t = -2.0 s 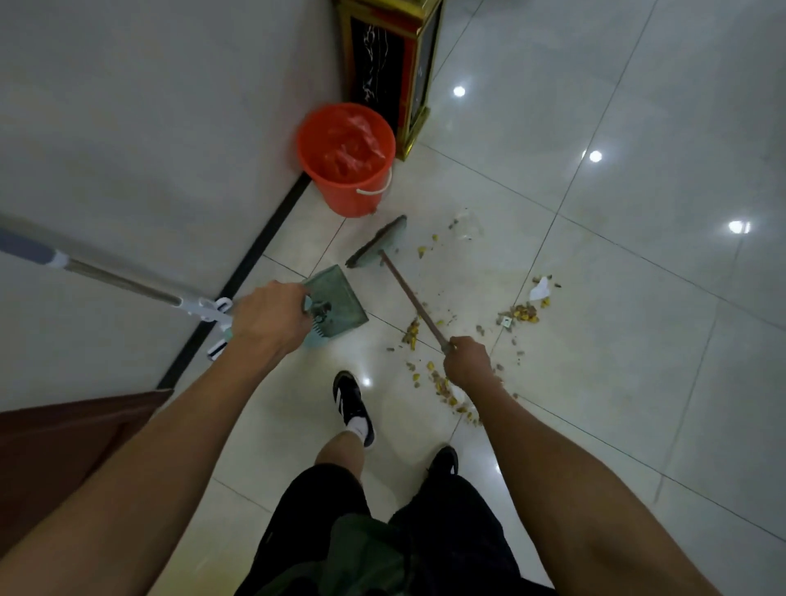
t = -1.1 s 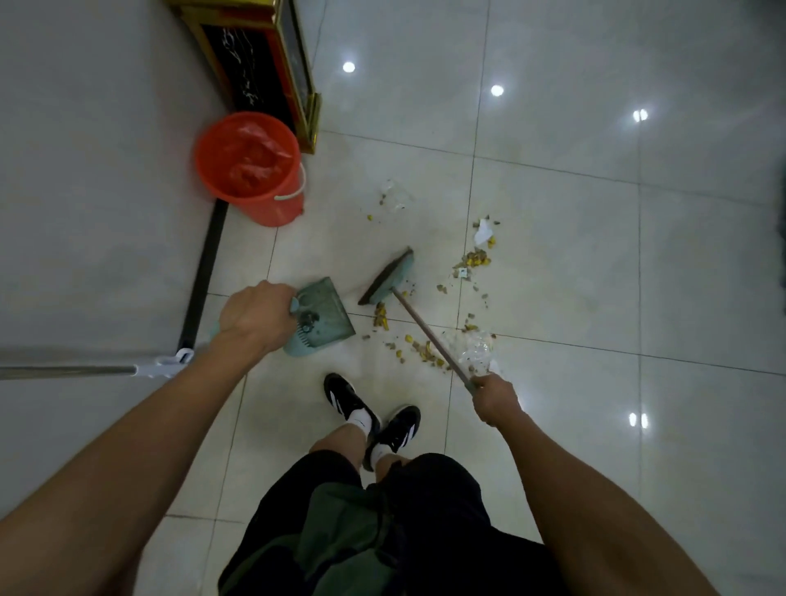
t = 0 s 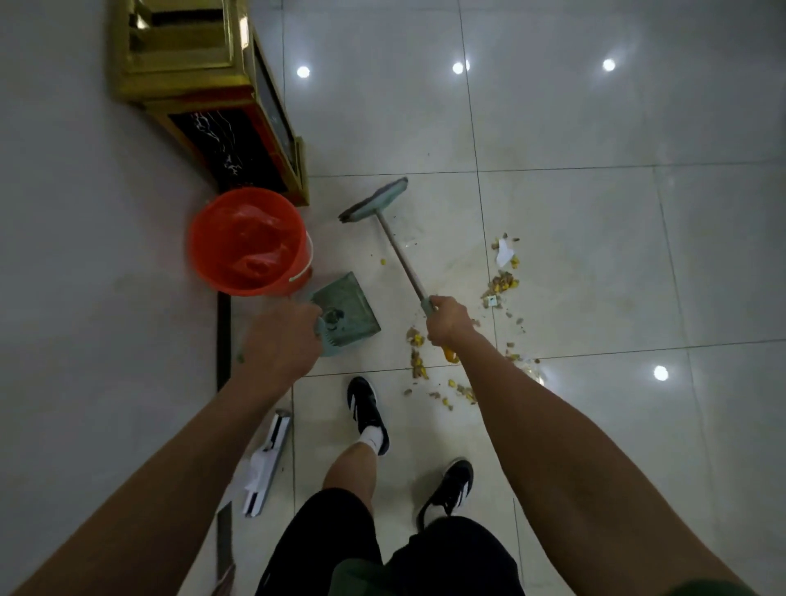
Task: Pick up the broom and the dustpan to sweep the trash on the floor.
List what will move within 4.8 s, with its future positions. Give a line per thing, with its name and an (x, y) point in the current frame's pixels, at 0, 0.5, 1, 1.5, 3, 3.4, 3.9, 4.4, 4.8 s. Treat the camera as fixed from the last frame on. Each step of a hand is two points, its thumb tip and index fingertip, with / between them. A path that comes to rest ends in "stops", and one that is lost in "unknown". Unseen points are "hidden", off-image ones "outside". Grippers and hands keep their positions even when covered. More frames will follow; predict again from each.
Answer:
green broom with metal handle: (389, 236) (408, 278) (475, 372) (507, 371) (486, 334) (480, 399) (458, 346) (468, 355) (523, 419)
green long-handled dustpan: (340, 315) (347, 310) (391, 365) (433, 375) (429, 270) (419, 329) (404, 292) (423, 304) (473, 377)
pile of scraps and wrappers: (473, 326) (473, 326) (473, 326) (473, 326) (491, 364) (491, 381) (488, 372) (491, 373) (517, 390)
left hand: (312, 328)/(314, 332) (322, 317)/(324, 325) (362, 373)/(362, 375) (401, 369)/(405, 372) (388, 276)/(404, 269) (387, 321)/(393, 320) (383, 287)/(386, 291) (399, 303)/(405, 303) (445, 381)/(446, 370)
right hand: (434, 319)/(433, 306) (467, 379)/(456, 362) (529, 495)/(515, 473) (550, 518)/(534, 480) (465, 444)/(463, 433) (467, 527)/(468, 497) (471, 466)/(467, 459) (493, 462)/(487, 462) (578, 535)/(569, 518)

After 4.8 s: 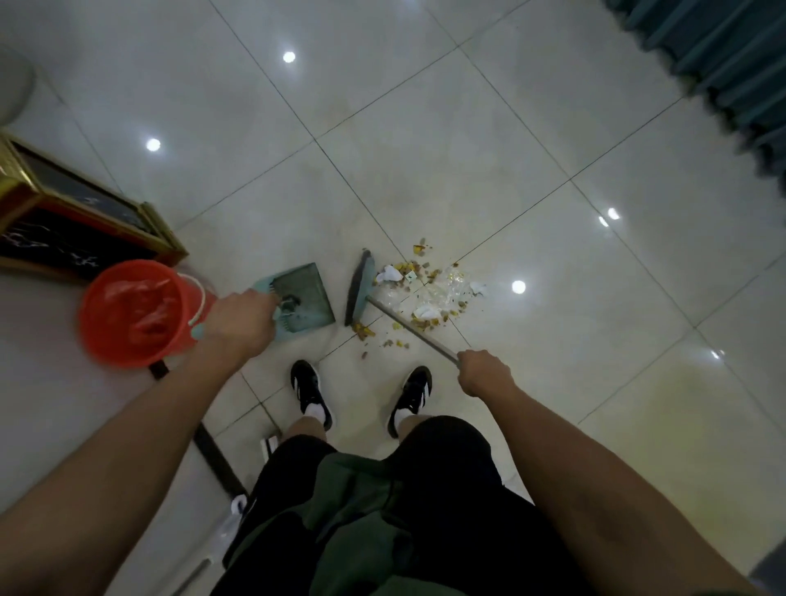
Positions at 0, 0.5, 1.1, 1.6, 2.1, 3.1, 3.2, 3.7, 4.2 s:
green broom with metal handle: (388, 312) (402, 332) (378, 391) (469, 343) (470, 319) (425, 325) (420, 317) (436, 291) (464, 284)
green long-handled dustpan: (297, 301) (313, 371) (314, 457) (398, 416) (436, 379) (351, 375) (356, 370) (373, 360) (373, 361)
pile of scraps and wrappers: (421, 296) (424, 314) (421, 332) (458, 308) (476, 299) (436, 307) (440, 307) (440, 307) (445, 302)
left hand: (269, 317)/(272, 309) (281, 390)/(283, 379) (285, 482)/(287, 473) (372, 428)/(366, 418) (407, 388)/(399, 379) (328, 382)/(327, 375) (335, 377)/(332, 371) (345, 374)/(346, 369) (342, 392)/(343, 389)
right hand: (469, 371)/(464, 364) (499, 385)/(492, 376) (485, 410)/(473, 401) (578, 353)/(569, 349) (589, 349)/(578, 343) (522, 391)/(511, 377) (530, 394)/(520, 374) (510, 386)/(507, 387) (513, 351)/(510, 342)

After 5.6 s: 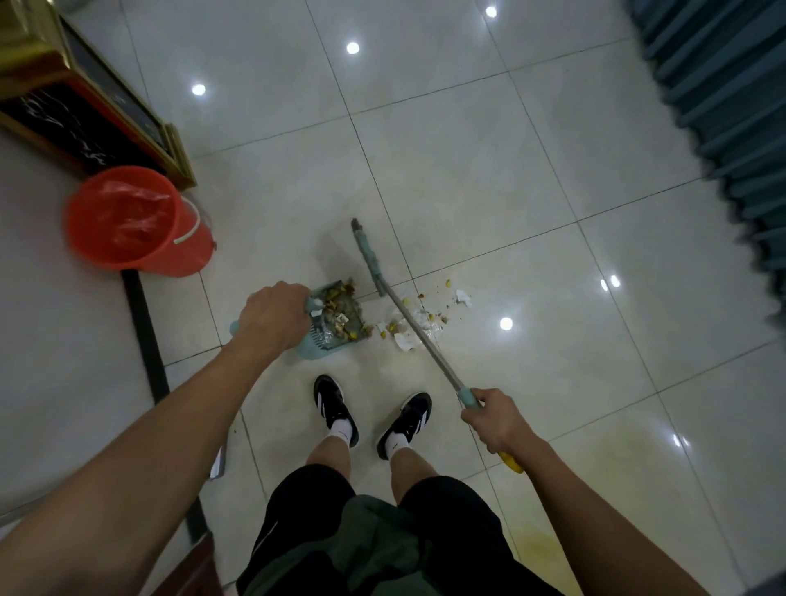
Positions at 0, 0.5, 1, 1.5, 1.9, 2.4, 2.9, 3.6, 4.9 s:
green broom with metal handle: (395, 300) (483, 291) (500, 334) (455, 372) (383, 399) (357, 421) (367, 379) (376, 316) (389, 415)
green long-handled dustpan: (328, 320) (366, 319) (372, 361) (346, 403) (332, 411) (320, 425) (307, 428) (329, 398) (304, 447)
pile of scraps and wrappers: (375, 323) (402, 321) (403, 345) (370, 376) (345, 391) (335, 394) (316, 407) (333, 384) (316, 426)
left hand: (300, 312)/(303, 309) (334, 310)/(336, 303) (334, 360)/(335, 358) (304, 406)/(308, 404) (299, 425)/(296, 425) (290, 433)/(289, 432) (272, 440)/(274, 443) (286, 425)/(286, 424) (267, 454)/(267, 451)
right hand: (466, 411)/(467, 391) (521, 378)/(520, 372) (536, 417)/(532, 406) (490, 456)/(486, 444) (434, 501)/(433, 473) (442, 514)/(432, 475) (465, 482)/(455, 442) (448, 373)/(441, 366) (432, 502)/(432, 499)

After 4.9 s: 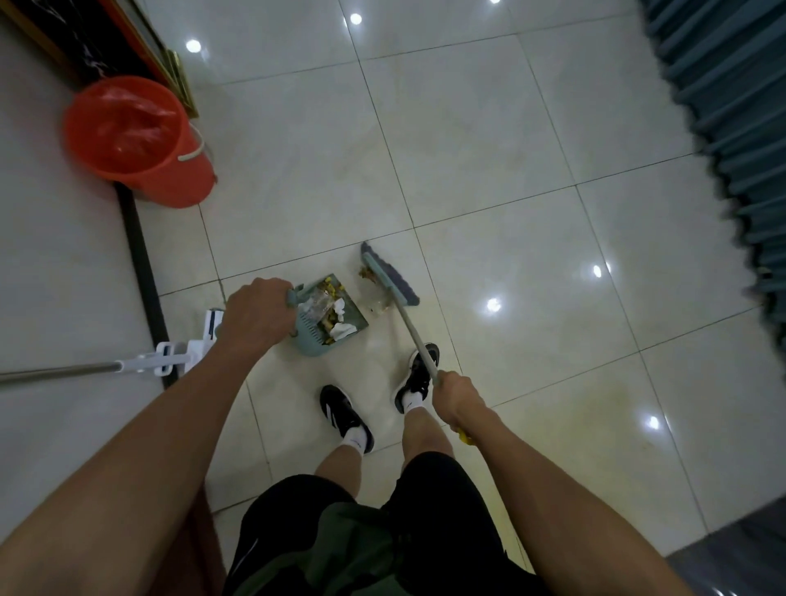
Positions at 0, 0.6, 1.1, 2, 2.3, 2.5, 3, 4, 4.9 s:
green broom with metal handle: (402, 310) (354, 329) (362, 295) (356, 316) (349, 312) (343, 304) (342, 305) (348, 290) (397, 210)
green long-handled dustpan: (324, 316) (313, 321) (303, 324) (307, 316) (301, 327) (288, 338) (286, 343) (284, 326) (363, 208)
pile of scraps and wrappers: (332, 311) (316, 315) (307, 316) (311, 311) (302, 320) (290, 330) (286, 335) (286, 317) (368, 202)
left hand: (288, 318)/(288, 315) (269, 323)/(269, 330) (253, 318)/(254, 328) (267, 331)/(267, 336) (254, 344)/(254, 348) (239, 350)/(241, 356) (235, 359)/(237, 363) (244, 362)/(242, 371) (322, 257)/(319, 255)
right hand: (441, 387)/(439, 389) (418, 389)/(413, 392) (444, 360)/(440, 353) (424, 360)/(419, 364) (438, 362)/(430, 359) (442, 364)/(435, 363) (418, 366)/(416, 360) (434, 351)/(433, 353) (495, 268)/(495, 276)

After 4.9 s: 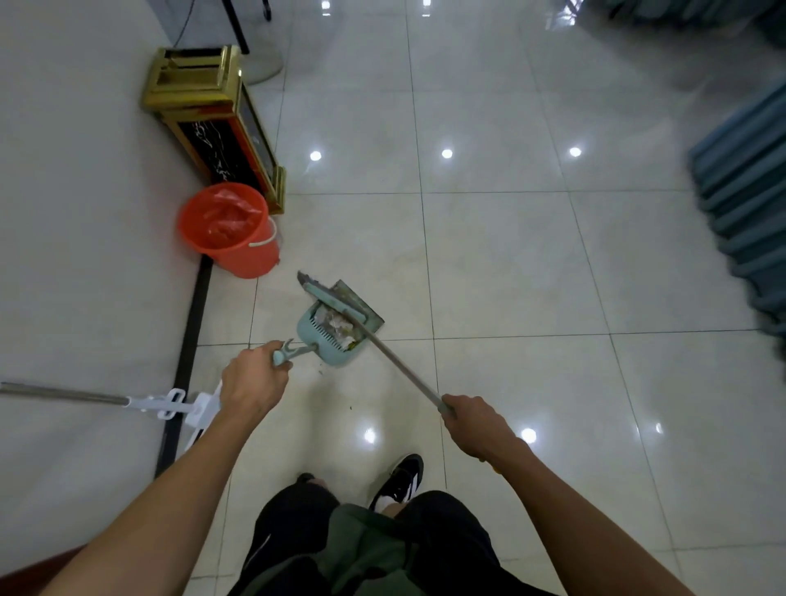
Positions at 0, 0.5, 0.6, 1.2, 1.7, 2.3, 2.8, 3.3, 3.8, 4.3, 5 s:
green broom with metal handle: (367, 333) (405, 267) (405, 254) (394, 199) (392, 211) (361, 299) (342, 313) (394, 336) (388, 371) (408, 353) (436, 250)
green long-handled dustpan: (334, 327) (360, 274) (361, 261) (351, 224) (365, 239) (394, 389) (396, 397) (436, 396) (469, 402) (475, 392) (466, 313)
pile of scraps and wrappers: (340, 323) (362, 266) (363, 254) (350, 217) (362, 234) (386, 389) (389, 401) (429, 400) (462, 405) (469, 394) (460, 312)
left hand: (285, 361)/(285, 358) (317, 303)/(317, 303) (321, 289)/(320, 290) (322, 259)/(321, 259) (362, 293)/(354, 290) (450, 444)/(441, 448) (466, 434)/(457, 441) (497, 426)/(488, 432) (525, 427)/(520, 431) (520, 420)/(516, 422) (495, 343)/(490, 345)
right hand: (443, 408)/(445, 415) (459, 328)/(460, 339) (461, 310)/(461, 320) (456, 236)/(459, 248) (458, 211)/(465, 220) (418, 262)/(422, 263) (393, 284)/(391, 283) (434, 291)/(434, 292) (437, 309)/(435, 314) (451, 296)/(450, 299) (492, 212)/(491, 215)

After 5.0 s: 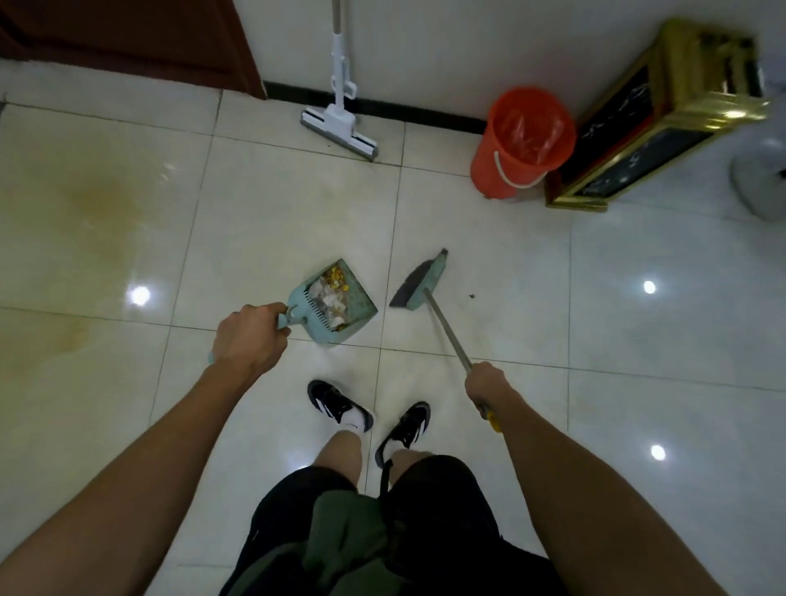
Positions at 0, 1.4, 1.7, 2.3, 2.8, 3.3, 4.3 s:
green broom with metal handle: (434, 305) (495, 321) (504, 301) (471, 330) (475, 307) (439, 325) (411, 307)
green long-handled dustpan: (329, 304) (422, 312) (428, 304) (427, 304) (404, 306) (397, 304) (356, 295)
pile of scraps and wrappers: (332, 297) (426, 307) (433, 299) (431, 298) (407, 300) (401, 297) (361, 288)
left hand: (283, 327)/(283, 323) (380, 310)/(381, 310) (385, 305)/(388, 303) (387, 304)/(389, 302) (362, 304)/(363, 299) (355, 302)/(357, 296) (314, 300)/(319, 297)
right hand: (479, 385)/(478, 388) (520, 427)/(521, 423) (535, 424)/(530, 416) (506, 429)/(504, 431) (518, 423)/(516, 421) (489, 422)/(486, 431) (460, 407)/(455, 419)

